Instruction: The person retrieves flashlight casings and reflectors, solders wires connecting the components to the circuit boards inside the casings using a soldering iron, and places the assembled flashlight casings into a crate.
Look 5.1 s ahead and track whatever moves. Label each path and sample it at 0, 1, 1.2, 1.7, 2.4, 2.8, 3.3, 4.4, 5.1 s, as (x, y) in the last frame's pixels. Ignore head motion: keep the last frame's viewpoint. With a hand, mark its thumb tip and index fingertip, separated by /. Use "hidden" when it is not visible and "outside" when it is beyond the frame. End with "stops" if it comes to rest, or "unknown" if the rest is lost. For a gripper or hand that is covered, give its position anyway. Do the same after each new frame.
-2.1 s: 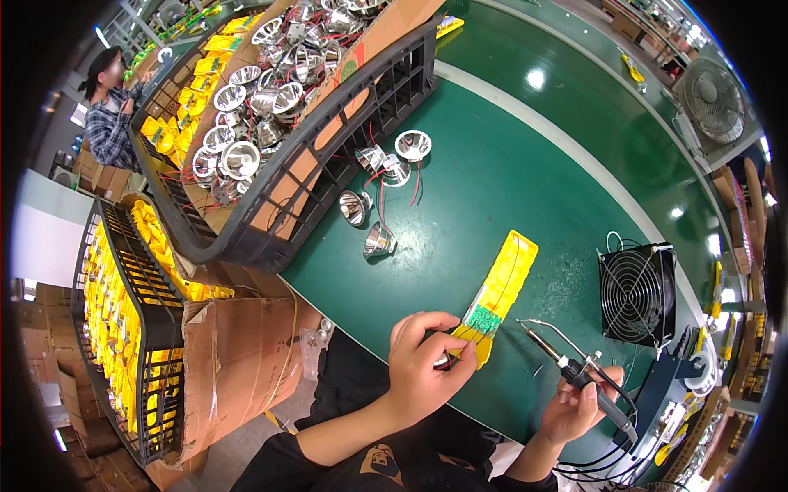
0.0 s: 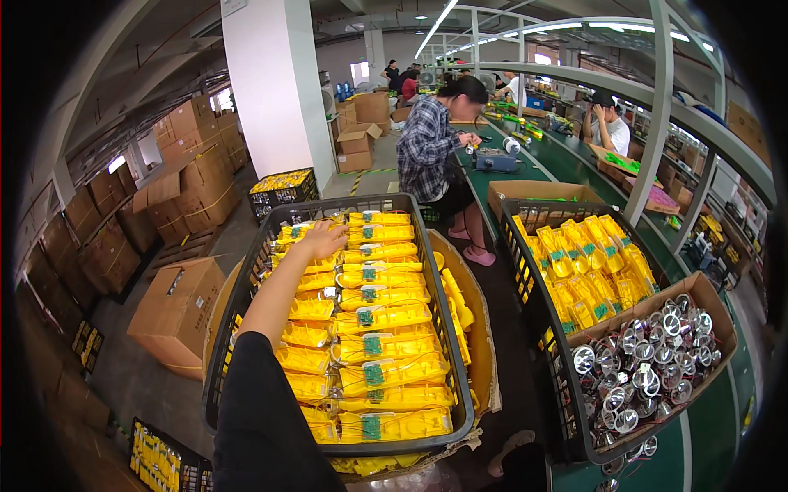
yellow flashlight casing: hidden hidden hidden hidden hidden hidden hidden (592, 206) outside
yellow flashlight casing: hidden hidden hidden hidden hidden hidden hidden (570, 197) outside
left hand: (346, 240)/(344, 227) (579, 232)/(590, 214) outside outside outside (639, 283)/(628, 288) (550, 241)/(533, 234) (589, 218)/(581, 212) outside

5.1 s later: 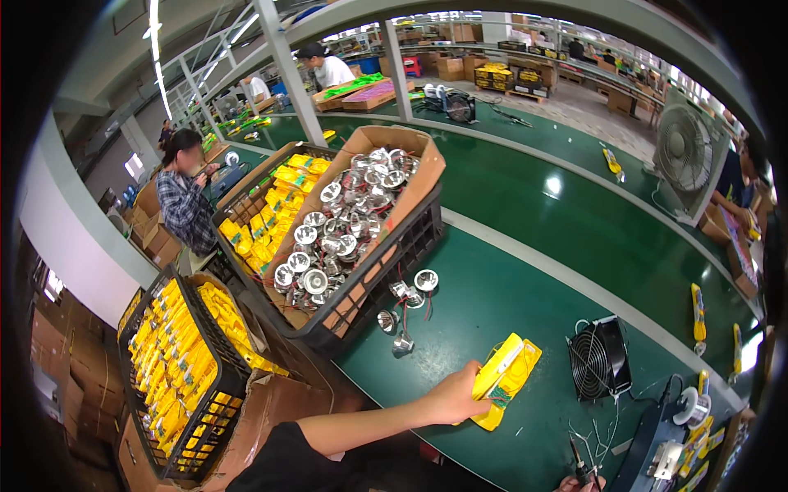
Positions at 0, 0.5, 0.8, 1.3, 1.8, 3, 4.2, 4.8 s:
soldering iron: (580, 467) (579, 474) (582, 476) (582, 475) (578, 460) (579, 459) (575, 470) (549, 466)
yellow flashlight casing: (511, 383) (507, 380) (507, 380) (507, 380) (507, 380) (507, 380) (494, 406) (492, 407)
yellow flashlight casing: (496, 365) (459, 355) stops
silver reflector with wires: (426, 280) (426, 280) (424, 315) (419, 384) hidden hidden hidden (436, 427)
left hand: (494, 403)/(481, 373) (434, 305)/(438, 295) (422, 304)/(423, 300) (437, 377)/(439, 376) (484, 419)/(481, 414) (480, 436)/(482, 429) (460, 422)/(459, 419) (465, 433)/(460, 431)
right hand: (589, 483)/(596, 478) (584, 484)/(585, 476) (588, 488)/(591, 480) (594, 484)/(591, 480) (588, 466)/(592, 458) (590, 465)/(589, 458) (584, 473)/(586, 472) (559, 474)/(554, 473)

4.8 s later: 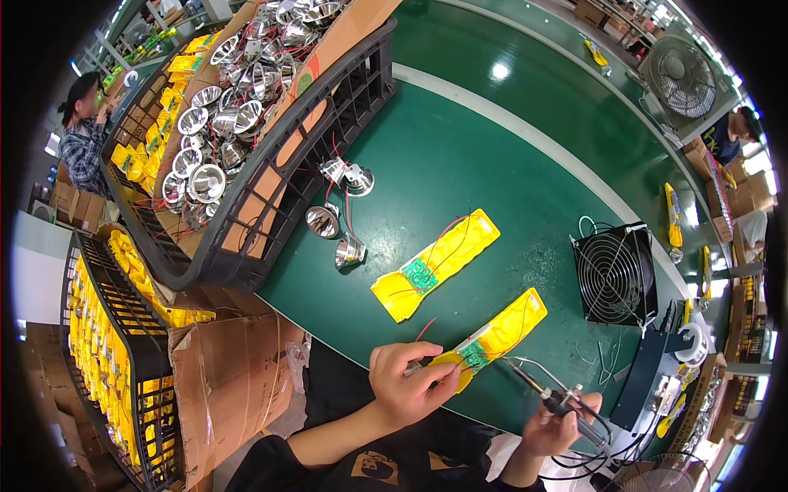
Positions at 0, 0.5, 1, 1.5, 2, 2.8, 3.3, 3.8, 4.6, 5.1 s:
soldering iron: (558, 403) (539, 399) (539, 400) (538, 401) (548, 402) (564, 410) (555, 410) (536, 411) stops
silver reflector with wires: (415, 367) (413, 369) (412, 370) (412, 369) (409, 367) (393, 367) (408, 366) stops
left hand: (454, 368)/(448, 370) (452, 369)/(447, 371) (451, 370)/(445, 371) (451, 369)/(445, 370) (449, 366)/(443, 371) (419, 350)/(414, 336) (451, 372)/(448, 368) stops
right hand: (574, 417)/(562, 409) (551, 407)/(552, 398) (543, 405)/(549, 396) (548, 406)/(550, 396) (564, 409)/(559, 401) (582, 419)/(576, 415) (571, 420)/(565, 411) (541, 416)/(547, 403) stops

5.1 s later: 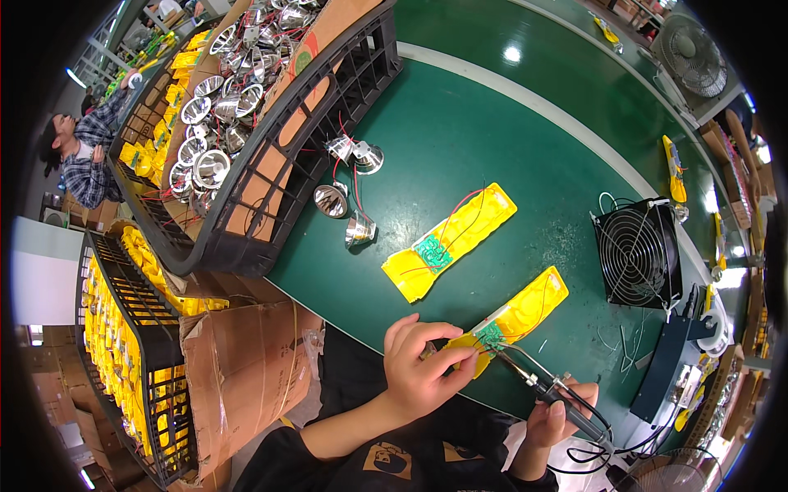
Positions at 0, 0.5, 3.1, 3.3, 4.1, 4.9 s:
soldering iron: (554, 397) (557, 398) hidden hidden hidden (582, 368)
yellow flashlight casing: (512, 320) (512, 320) (87, 329) (88, 326) (50, 359) hidden
silver reflector with wires: (428, 352) (429, 352) (85, 298) (86, 298) (47, 335) hidden
left hand: (467, 354)/(465, 354) (468, 353)/(464, 353) (97, 308)/(91, 297) (101, 304)/(92, 300) (70, 360)/(81, 347) (430, 293)/(415, 241)

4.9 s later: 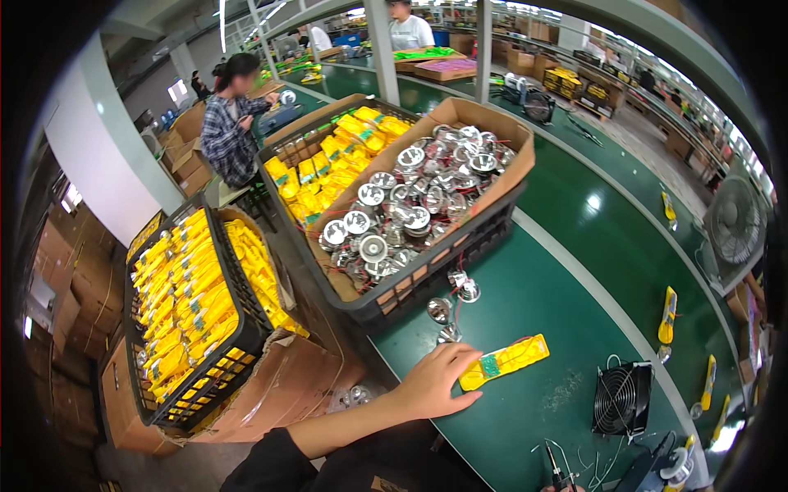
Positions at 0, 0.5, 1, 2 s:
soldering iron: (558, 476) (557, 489) stops
yellow flashlight casing: (504, 362) (503, 407) stops
left hand: (477, 389)/(482, 354) (495, 435)/(484, 426) (490, 448)/(481, 430) (476, 439)/(476, 429)

